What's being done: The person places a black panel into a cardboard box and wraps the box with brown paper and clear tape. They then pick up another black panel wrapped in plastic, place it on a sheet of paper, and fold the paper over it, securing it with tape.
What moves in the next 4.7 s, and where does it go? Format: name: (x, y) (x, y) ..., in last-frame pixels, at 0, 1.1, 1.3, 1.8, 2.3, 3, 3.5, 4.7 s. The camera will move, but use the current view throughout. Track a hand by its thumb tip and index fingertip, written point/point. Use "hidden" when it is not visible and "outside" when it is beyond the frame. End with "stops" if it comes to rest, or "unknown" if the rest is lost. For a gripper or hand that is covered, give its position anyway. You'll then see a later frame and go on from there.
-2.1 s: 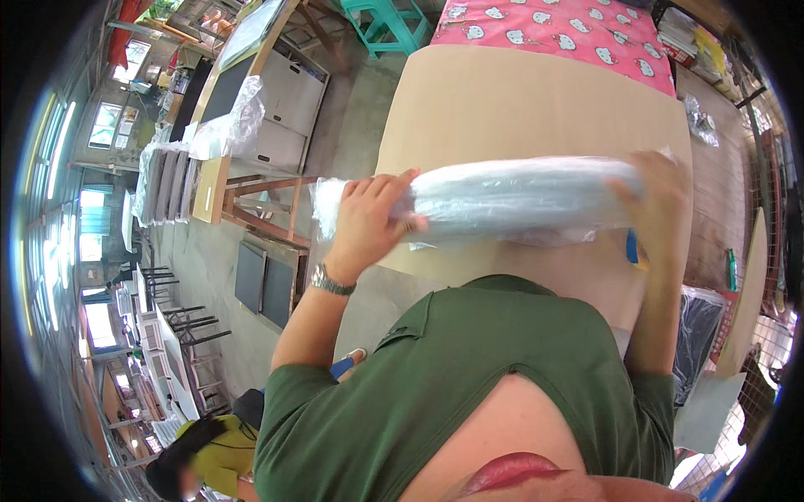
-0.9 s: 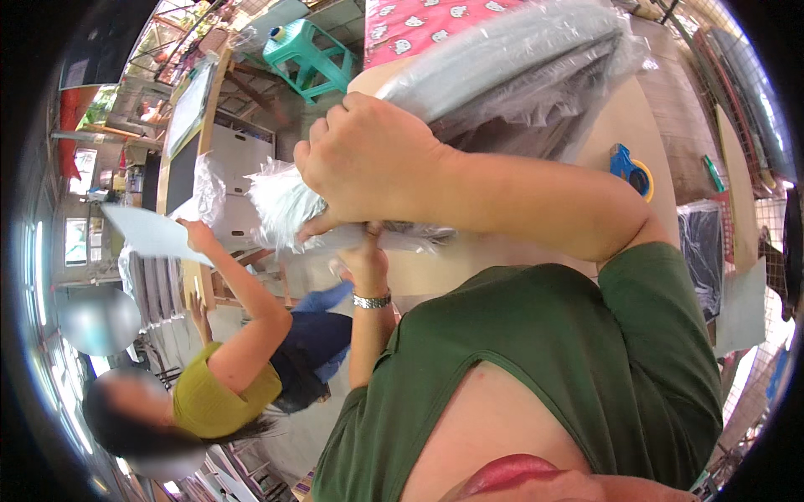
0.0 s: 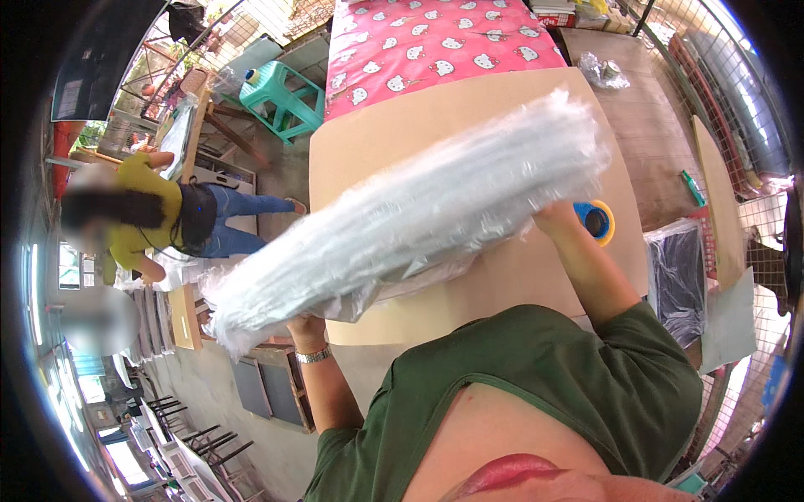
plastic-wrapped stack of black panels: (408, 220) (443, 198) (449, 194) (458, 199) (458, 209) (449, 206) (454, 197) (418, 222)
brown wrapping paper sheet: (484, 270) (484, 270) (484, 270) (484, 270) (484, 270) (484, 270) (558, 210) (445, 219)
blue tape dispenser with clear tape: (594, 222) (594, 222) (594, 222) (591, 217) (588, 277) (414, 323) stops
left hand: (293, 308)/(292, 273) (406, 232)/(398, 250) (408, 226)/(400, 250) (407, 223)/(396, 245) (404, 217)/(392, 242) (397, 219)/(387, 241) (405, 219)/(389, 238) (418, 221)/(402, 245)
right hand: (506, 191)/(514, 152) (506, 210)/(530, 233) (510, 204)/(532, 228) (590, 218)/(607, 217) (583, 308)/(590, 293) (533, 273)/(534, 259) (641, 267)/(644, 270) (529, 197)/(536, 177)

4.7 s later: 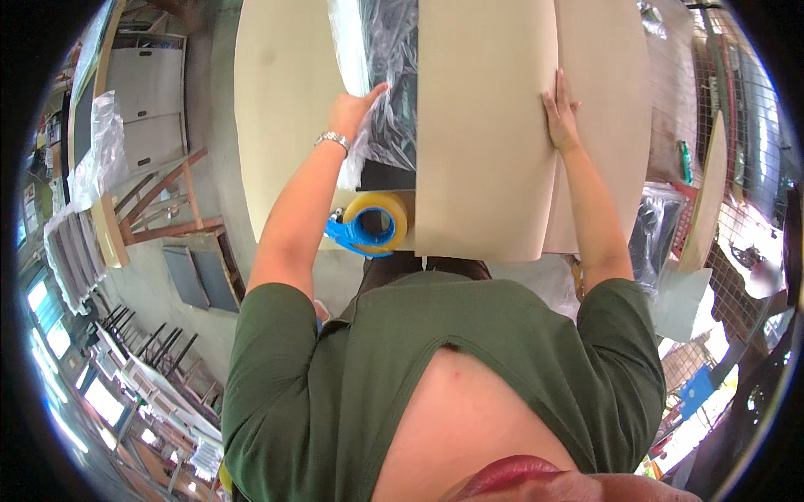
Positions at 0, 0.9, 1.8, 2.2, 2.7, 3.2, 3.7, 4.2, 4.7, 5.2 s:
plastic-wrapped stack of black panels: (387, 88) (375, 62) (375, 62) (375, 62) (375, 62) (375, 62) (375, 62) (375, 62) hidden hidden
brown wrapping paper sheet: (484, 119) (466, 125) (465, 74) (470, 81) (486, 88) (477, 79) (464, 85) (464, 85) (442, 78) (439, 77)
blue tape dispenser with clear tape: (371, 225) (371, 225) (621, 123) (621, 157) (619, 148) stops
left hand: (387, 87)/(358, 115) (359, 112)/(334, 102) (601, 151)/(612, 144) (607, 138)/(611, 109) (260, 168)/(265, 170) (263, 175)/(257, 175) (241, 183)/(230, 181) (245, 174)/(242, 177) (511, 170)/(498, 158) (324, 28)/(308, 26)
right hand: (545, 96)/(558, 76) (503, 108)/(529, 67) (496, 112)/(526, 67) (505, 112)/(531, 70) (523, 112)/(546, 71) unknown

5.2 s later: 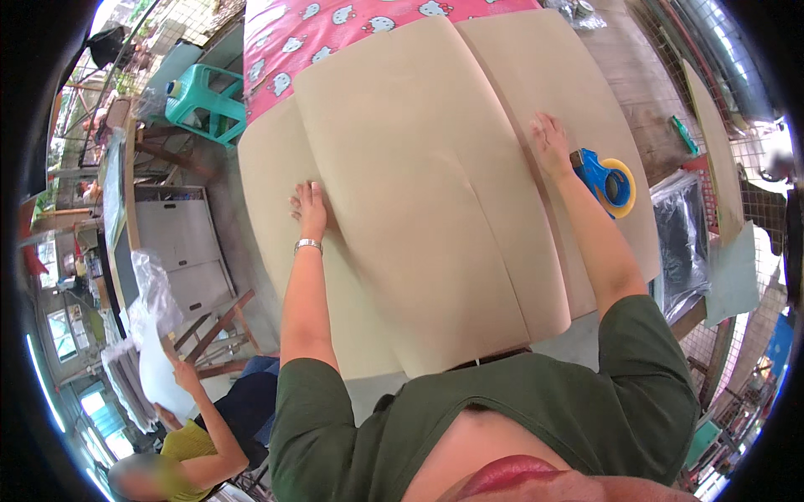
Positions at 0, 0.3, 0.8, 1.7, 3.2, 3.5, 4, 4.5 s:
brown wrapping paper sheet: (427, 195) (431, 183) (421, 188) (425, 183) (429, 165) (423, 171) (413, 202) (415, 193)
left hand: (314, 183)/(302, 182) (331, 170)/(336, 165) (342, 182)/(323, 164) (382, 174)/(338, 161) (482, 202)/(438, 180) (478, 198)/(433, 177) (357, 287)/(363, 296) (332, 157)/(333, 166)
right hand: (528, 130)/(529, 119) (525, 126)/(511, 117) (500, 136)/(504, 119) (447, 164)/(438, 128) (459, 73)/(461, 66) (460, 196)/(464, 197) (466, 192)/(476, 199) (475, 192)/(484, 196)

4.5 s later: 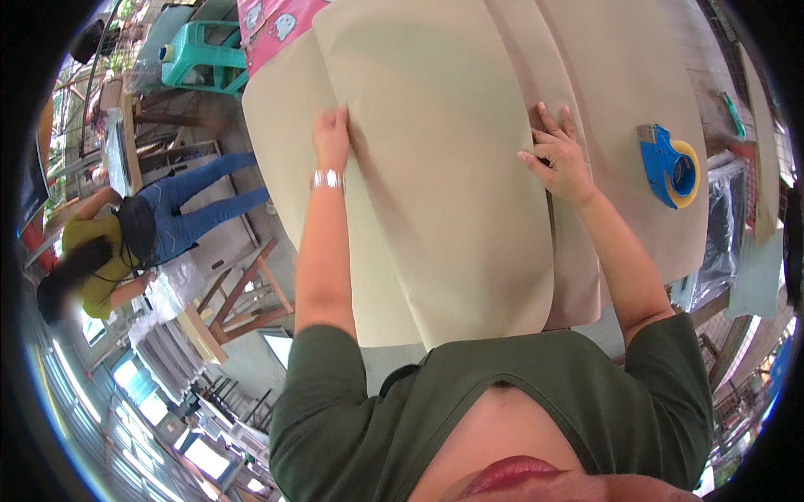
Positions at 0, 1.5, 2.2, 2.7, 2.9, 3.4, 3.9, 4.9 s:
brown wrapping paper sheet: (452, 151) (467, 158) (472, 162) (474, 165) (474, 173) (481, 162) (477, 160) (463, 177)
blue tape dispenser with clear tape: (671, 168) (671, 168) (669, 157) (531, 70) (513, 48) (577, 251) (602, 335) (564, 276)
left hand: (346, 109)/(348, 117) (409, 176)/(366, 168) (471, 133)/(449, 106) (476, 125)/(463, 47) (480, 126)/(466, 47) (483, 119)/(466, 45) (487, 117)/(473, 41) (479, 91)/(447, 42)
right hand: (528, 155)/(537, 159) (515, 145)/(502, 96) (648, 173)/(676, 151) (497, 55)/(503, 15) (470, 30)/(477, 12) (556, 219)/(569, 206) (592, 313)/(592, 289) (561, 303)/(569, 280)

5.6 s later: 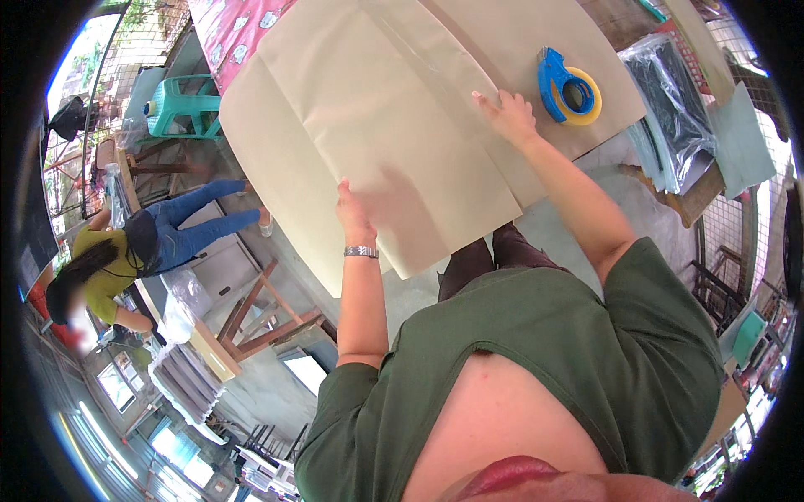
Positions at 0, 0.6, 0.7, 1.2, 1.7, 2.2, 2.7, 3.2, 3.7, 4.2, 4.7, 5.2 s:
brown wrapping paper sheet: (383, 113) (383, 113) (386, 103) (382, 100) (392, 103) (392, 112) (391, 120) (397, 127) (390, 124) (396, 112) (398, 107) (383, 104)
left hand: (344, 179)/(360, 178) (383, 227)/(396, 209) (380, 221)/(395, 198) (416, 216)/(399, 195) (441, 237)/(424, 219) (369, 191)/(377, 191) (364, 189)/(371, 187) (443, 241)/(447, 240) (366, 211)/(363, 187) (405, 188)/(410, 163) (402, 186)/(407, 160) (382, 178)/(376, 180)
right hand: (474, 100)/(503, 96) (492, 185)/(513, 144) (451, 183)/(468, 151) (491, 151)/(479, 139) (488, 188)/(480, 175) (488, 127)/(485, 133) (479, 125)/(487, 128) (473, 263)/(472, 268) (440, 174)/(411, 147) (492, 141)/(469, 114) (455, 210)/(457, 217) (390, 166)/(389, 170)

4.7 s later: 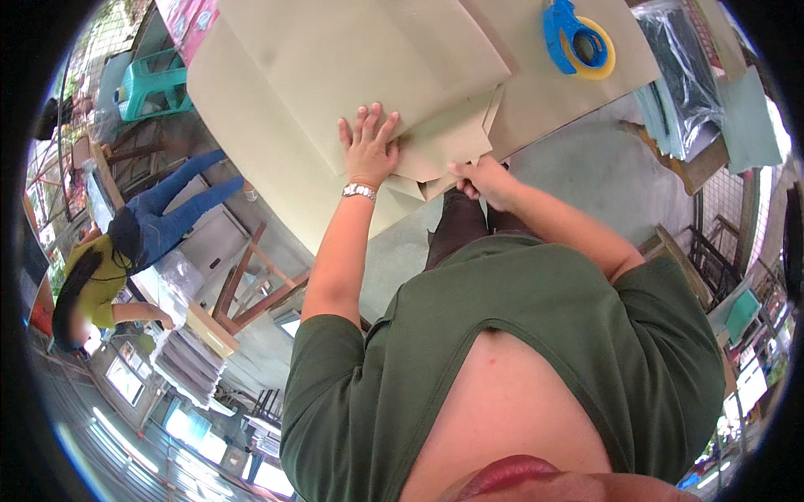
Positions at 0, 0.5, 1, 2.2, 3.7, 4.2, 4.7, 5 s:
brown wrapping paper sheet: (383, 56) (366, 53) (367, 39) (369, 54) (358, 49) (359, 38) (340, 95) (370, 106)
blue tape dispenser with clear tape: (579, 43) (579, 43) (579, 43) (489, 10) (578, 14) stops
left hand: (391, 142)/(395, 113) (368, 135)/(361, 136) (366, 134)/(354, 142) (371, 130)/(325, 152) (436, 94)/(401, 67) (355, 122)/(331, 117) (401, 84)/(405, 67) (273, 117)/(273, 123)
right hand: (451, 167)/(452, 174) (377, 122)/(376, 126) (499, 77)/(485, 69) (498, 2)/outside (482, 57)/(479, 26) outside (357, 50)/(343, 34) (455, 133)/(454, 109)

